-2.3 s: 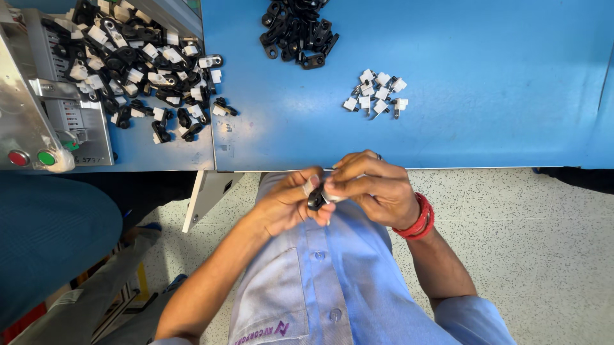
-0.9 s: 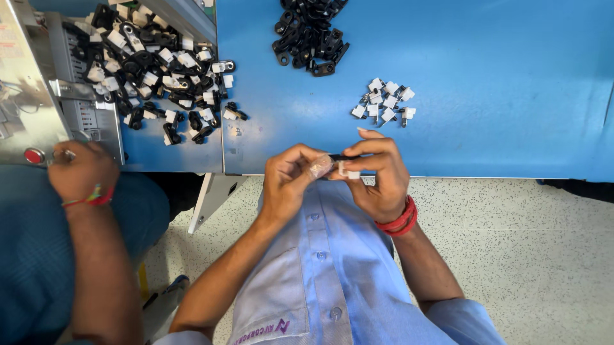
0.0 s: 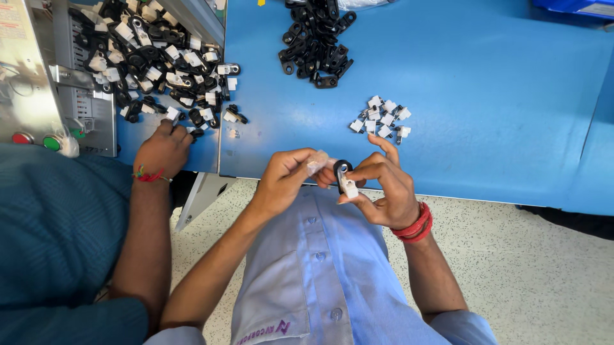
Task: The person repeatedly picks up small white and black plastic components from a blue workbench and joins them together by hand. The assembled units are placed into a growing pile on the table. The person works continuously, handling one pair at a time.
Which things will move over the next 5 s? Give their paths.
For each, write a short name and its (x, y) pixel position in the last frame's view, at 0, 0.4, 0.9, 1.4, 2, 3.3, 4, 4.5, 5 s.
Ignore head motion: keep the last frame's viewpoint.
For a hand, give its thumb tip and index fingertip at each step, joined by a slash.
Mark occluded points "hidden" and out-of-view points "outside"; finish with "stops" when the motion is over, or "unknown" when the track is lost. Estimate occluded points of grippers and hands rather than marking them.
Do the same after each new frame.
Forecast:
black oval plastic housing: (342, 171) (353, 162) (342, 159) hidden hidden hidden hidden hidden hidden
white plastic block with metal tab: (349, 188) (355, 180) (348, 155) hidden hidden hidden hidden hidden hidden
black oval plastic housing: hidden hidden hidden hidden (348, 134) (346, 159) (355, 169) (349, 157) (337, 169)
white plastic block with metal tab: (404, 132) (404, 132) (404, 132) (405, 128) (400, 121) (373, 158) (388, 167) (384, 162) (354, 183)
left hand: (324, 164)/(337, 163) (333, 178)/(343, 155) (334, 165)/(341, 141) (189, 84)/(184, 63) (337, 128)/(343, 123) (338, 168)/(336, 155) (327, 172)/(341, 163) (324, 157)/(336, 156) (315, 145)/(322, 160)
right hand: (337, 197)/(352, 176) (341, 191)/(361, 167) (351, 163)/(348, 143) (394, 133)/(409, 124) (383, 136)/(393, 124) (350, 171)/(361, 145) (351, 182)/(381, 163) (348, 165)/(369, 153) (330, 189)/(348, 170)

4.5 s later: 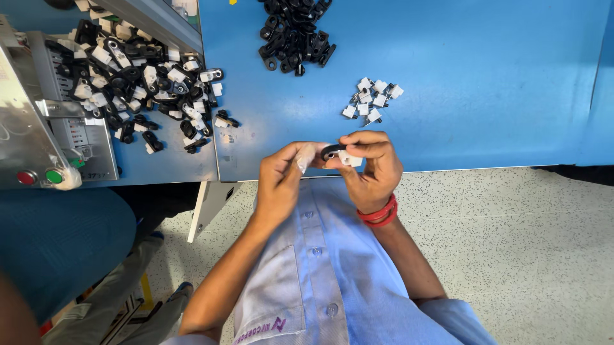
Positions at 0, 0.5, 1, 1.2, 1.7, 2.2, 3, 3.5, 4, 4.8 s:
black oval plastic housing: (334, 151) (325, 165) (338, 157) (339, 158) (351, 150) (303, 143) hidden hidden hidden hidden
white plastic block with metal tab: (351, 158) (333, 180) (342, 176) (345, 175) (352, 167) (311, 138) hidden hidden hidden hidden
black oval plastic housing: hidden hidden hidden hidden hidden hidden hidden (344, 132) (348, 175) (355, 147)
white plastic block with metal tab: hidden hidden hidden hidden hidden hidden (381, 107) (356, 127) (349, 165) (361, 153)
left hand: (310, 155)/(322, 151) (301, 144)/(311, 157) (330, 159)/(337, 152) (319, 161)/(329, 152) (331, 159)/(338, 144) (303, 151)/(300, 130) (330, 54)/(326, 44) (342, 140)/(345, 111) (331, 173)/(325, 161) (330, 159)/(336, 148)
right hand: (331, 160)/(352, 146) (322, 185)/(337, 164) (327, 192)/(345, 161) (329, 188)/(349, 160) (330, 182)/(360, 153) (327, 158)/(338, 117) (373, 108)/(387, 99) (352, 132)/(358, 116) (353, 168)/(347, 155) (350, 159)/(377, 147)

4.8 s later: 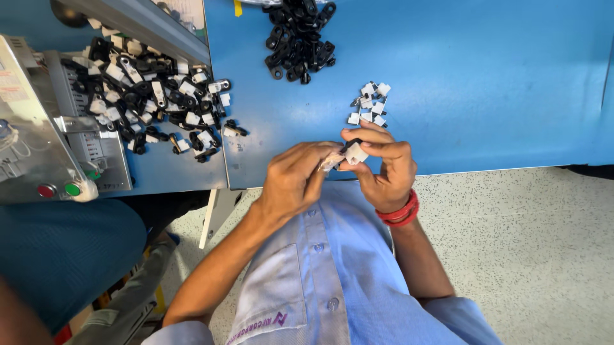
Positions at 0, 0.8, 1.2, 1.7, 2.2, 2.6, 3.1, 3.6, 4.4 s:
black oval plastic housing: (349, 149) (330, 158) (339, 160) (339, 151) (259, 133) hidden hidden hidden hidden
white plastic block with metal tab: (355, 154) (338, 173) (342, 181) (342, 171) (265, 127) hidden hidden hidden hidden
black oval plastic housing: hidden hidden hidden hidden hidden hidden (336, 136) (323, 175) (335, 166)
white plastic block with metal tab: hidden hidden hidden hidden (377, 90) (381, 89) (352, 135) (339, 174) (339, 163)
left hand: (326, 162)/(332, 150) (321, 154)/(326, 151) (328, 164)/(333, 155) (329, 165)/(336, 144) (267, 140)/(253, 125) (273, 111)/(256, 84) (327, 136)/(323, 119) (319, 155)/(339, 167) (324, 164)/(325, 150)
right hand: (345, 160)/(371, 148) (325, 189)/(336, 164) (324, 199)/(347, 167) (326, 192)/(344, 156) (336, 149)/(340, 119) (378, 96)/(381, 85) (350, 139)/(352, 123) (340, 175)/(336, 166) (339, 168)/(340, 142)

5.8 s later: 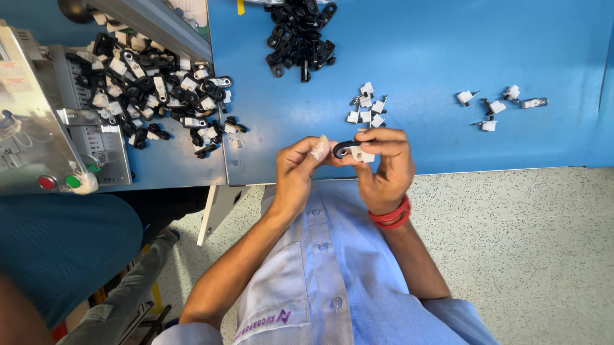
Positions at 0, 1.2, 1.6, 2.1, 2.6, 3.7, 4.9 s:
black oval plastic housing: (345, 149) (345, 147) (341, 146) (262, 111) hidden hidden hidden
white plastic block with metal tab: (362, 153) (349, 164) (343, 164) (271, 106) hidden hidden hidden
handful of white plastic blocks: (497, 106) (497, 106) (497, 106) (497, 106) (456, 82) hidden hidden
black oval plastic housing: hidden hidden hidden hidden hidden (285, 116) (329, 194)
white plastic block with metal tab: hidden hidden hidden hidden hidden (354, 119) (340, 199)
left hand: (323, 145)/(335, 147) (327, 157)/(334, 143) (325, 147)/(332, 144) (261, 122)/(253, 100) (142, 115)/(121, 104) (278, 119)/(281, 108) (322, 178)/(340, 187)
right hand: (345, 154)/(366, 145) (333, 181)/(353, 150) (329, 177)/(348, 150) (368, 143)/(397, 105) (433, 93)/(436, 83) (349, 123)/(357, 107) (346, 197)/(348, 193)

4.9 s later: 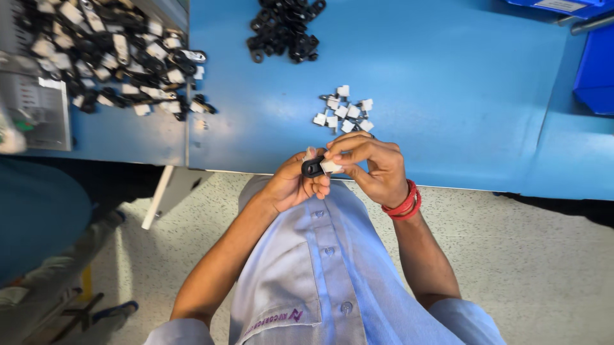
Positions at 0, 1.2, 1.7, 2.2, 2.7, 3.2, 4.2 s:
black oval plastic housing: (313, 168) (272, 139) (290, 135) (332, 160) (298, 138) (260, 111) hidden
white plastic block with metal tab: (331, 166) (272, 141) (304, 140) (340, 169) (304, 155) (272, 114) hidden
left hand: (307, 149)/(325, 161) (253, 142)/(262, 136) (270, 130)/(282, 132) (318, 152)/(320, 149) (276, 140)/(288, 127) (250, 113)/(261, 95) (244, 53)/(234, 51)
right hand: (336, 165)/(340, 160) (258, 151)/(283, 139) (279, 141)/(305, 132) (332, 190)/(338, 158) (293, 176)/(306, 141) (263, 122)/(266, 98) (323, 97)/(328, 85)

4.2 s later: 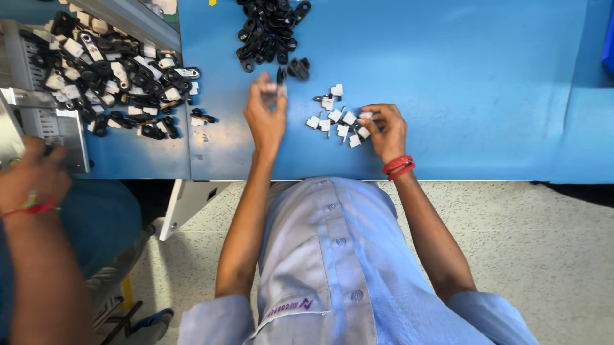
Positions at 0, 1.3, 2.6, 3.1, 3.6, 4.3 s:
black oval plastic housing: (280, 79) (319, 148) (313, 162) (317, 164) (329, 159) (167, 100)
white plastic block with metal tab: (366, 117) (326, 149) (325, 171) (326, 178) (337, 177) (164, 90)
left hand: (284, 90)/(274, 90) (311, 162)/(307, 160) (297, 157)/(304, 159) (301, 154)/(313, 155) (326, 174)/(328, 154) (179, 118)/(160, 94)
right hand: (360, 121)/(365, 110) (326, 156)/(325, 136) (310, 180)/(330, 163) (316, 194)/(324, 169) (326, 196)/(337, 164) (352, 145)/(351, 122)

